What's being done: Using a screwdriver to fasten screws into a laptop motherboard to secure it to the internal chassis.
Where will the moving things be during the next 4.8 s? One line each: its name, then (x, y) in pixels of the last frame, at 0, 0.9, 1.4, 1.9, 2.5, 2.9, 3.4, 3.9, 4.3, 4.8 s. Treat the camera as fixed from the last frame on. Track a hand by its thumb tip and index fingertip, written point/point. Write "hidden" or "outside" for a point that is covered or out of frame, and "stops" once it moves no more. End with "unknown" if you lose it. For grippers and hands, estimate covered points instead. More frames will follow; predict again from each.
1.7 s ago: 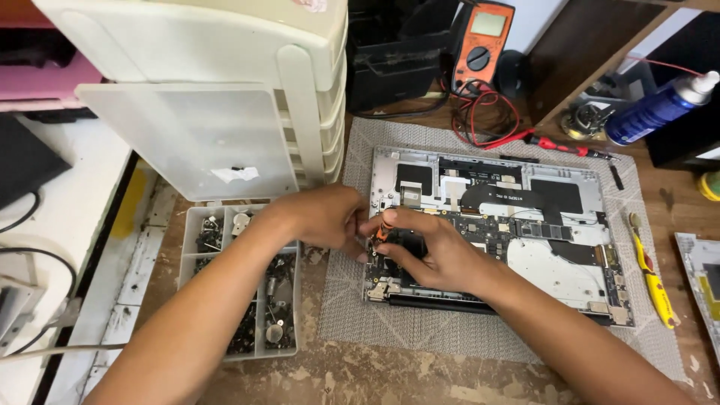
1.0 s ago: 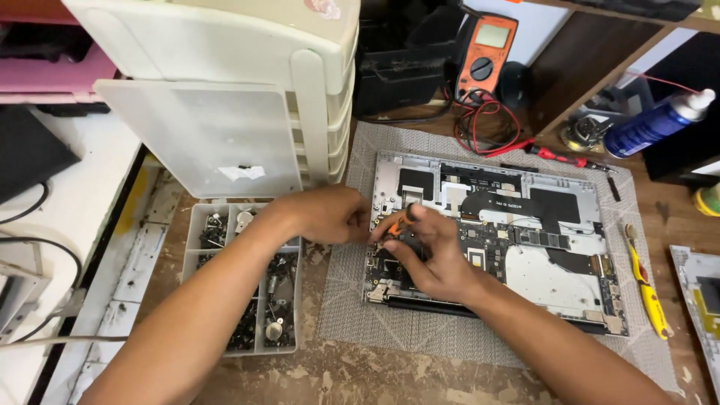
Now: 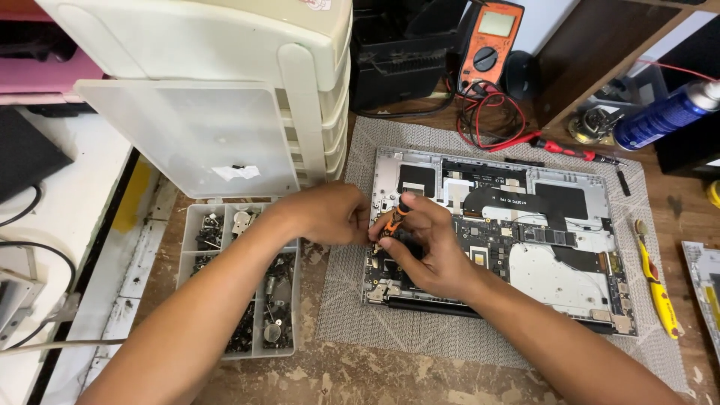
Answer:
orange and black precision screwdriver: (394, 222) (393, 234) (417, 207) (415, 211) (396, 222) (390, 227) (384, 231) stops
left hand: (365, 235)/(363, 237) (360, 233)/(362, 241) (372, 252)/(358, 240) (376, 250)/(360, 239) (363, 232)/(357, 240) (363, 230)/(357, 239) (350, 226)/(354, 239) (352, 227)/(356, 238) (355, 224)/(358, 237) (360, 227)/(357, 237)
right hand: (390, 243)/(407, 195) (385, 249)/(399, 209) (405, 227)/(444, 172) (403, 233)/(442, 176) (388, 241)/(408, 195) (386, 246)/(400, 203) (387, 248)/(387, 213) (383, 244)/(380, 209) (376, 252)/(378, 212) (365, 249)/(369, 208)

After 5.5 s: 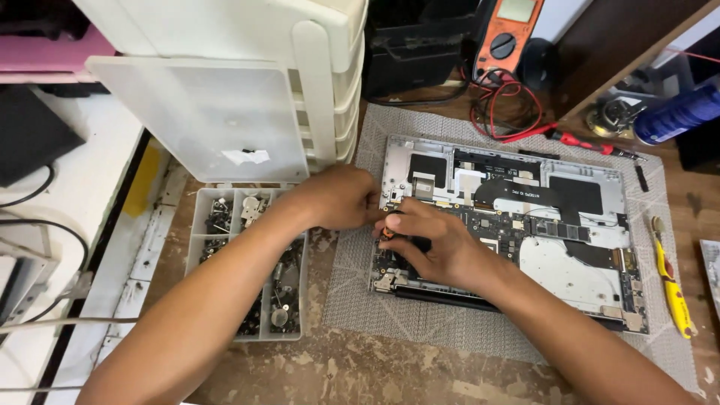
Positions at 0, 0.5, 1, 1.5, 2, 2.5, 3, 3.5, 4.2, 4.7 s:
orange and black precision screwdriver: (387, 232) (387, 229) (430, 195) (452, 174) (459, 170) stops
left hand: (371, 216)/(369, 221) (374, 213)/(369, 224) (376, 221)/(369, 227) (385, 237)/(372, 222) (381, 206)/(373, 214) (382, 206)/(376, 213) (396, 184)/(397, 194) (415, 192)/(433, 180) (412, 201)/(431, 196) (409, 199)/(422, 196)
right hand: (382, 244)/(387, 219) (382, 245)/(380, 213) (411, 217)/(460, 164) (429, 196)/(491, 140) (440, 188)/(503, 134) (438, 188)/(499, 133) (445, 187)/(497, 130) (454, 188)/(502, 134) (450, 188)/(500, 130) (445, 188)/(498, 132)

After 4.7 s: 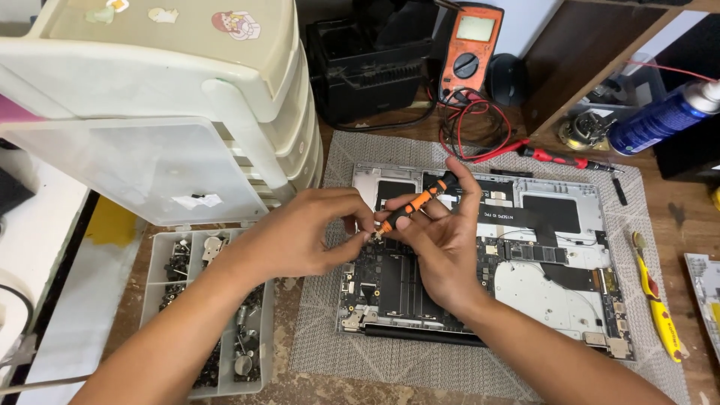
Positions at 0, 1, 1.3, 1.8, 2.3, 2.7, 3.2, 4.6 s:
orange and black precision screwdriver: (416, 202) (424, 197) (426, 197) (417, 202) (413, 203) (420, 196) (396, 198) (362, 208)
left hand: (361, 239)/(375, 235) (351, 248)/(361, 240) (353, 253)/(363, 227) (350, 253)/(359, 222) (350, 254)/(357, 221) (358, 247)/(362, 220) (329, 240)/(346, 223) (352, 224)/(362, 176)
right hand: (402, 223)/(453, 162) (408, 211)/(463, 158) (408, 212)/(465, 159) (403, 221)/(454, 163) (398, 222)/(448, 166) (400, 216)/(460, 160) (383, 218)/(428, 166) (357, 238)/(365, 198)

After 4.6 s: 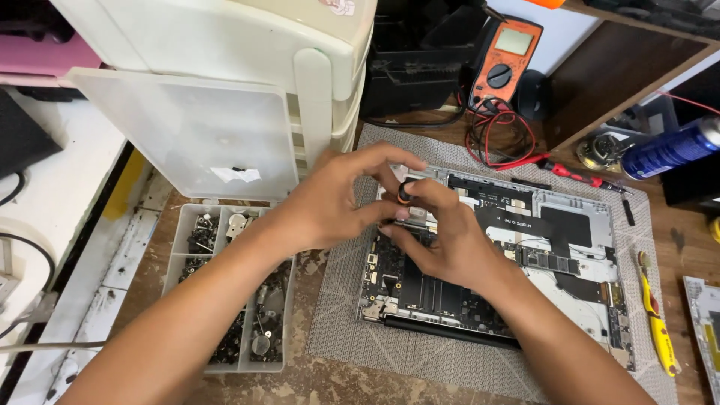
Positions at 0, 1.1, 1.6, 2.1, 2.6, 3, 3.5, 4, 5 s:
orange and black precision screwdriver: (403, 200) (398, 209) (392, 208) (390, 208) (399, 207) (397, 209) (398, 210) (391, 210) (387, 215)
left hand: (403, 212)/(422, 166) (419, 235)/(433, 163) (398, 182)/(422, 158) (394, 182)/(422, 166) (396, 185)/(425, 172) (394, 185)/(423, 171) (394, 184)/(424, 169) stops
right hand: (391, 230)/(410, 190) (389, 230)/(407, 201) (394, 223)/(412, 187) (388, 225)/(406, 185) (380, 222)/(415, 191) (382, 223)/(416, 189) (376, 229)/(418, 204) (381, 228)/(405, 194) (378, 237)/(398, 205)

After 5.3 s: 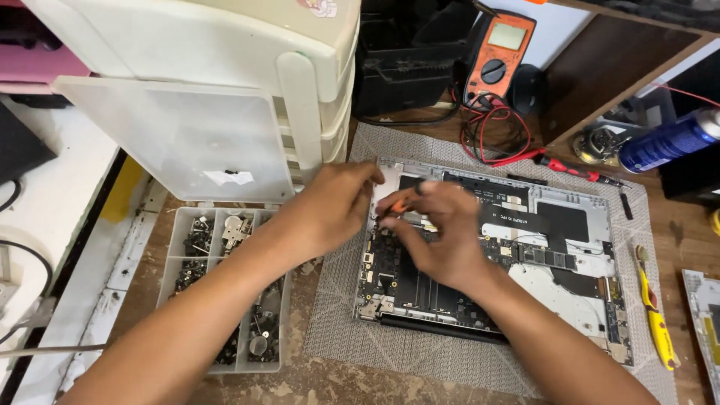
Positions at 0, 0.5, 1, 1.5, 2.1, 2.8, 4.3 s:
orange and black precision screwdriver: (399, 205) (461, 158) (418, 153) (413, 145) (420, 138) (431, 138) (400, 202)
left hand: (363, 191)/(380, 184) (373, 214)/(373, 199) (378, 219)/(370, 203) (376, 219)/(371, 203) (379, 208)/(371, 201) (365, 198)/(371, 215) (369, 234)/(372, 218)
right hand: (385, 221)/(423, 180) (460, 172)/(461, 135) (416, 165)/(418, 167) (409, 162)/(418, 170) (412, 152)/(420, 162) (420, 150)/(426, 153) (394, 217)/(427, 183)

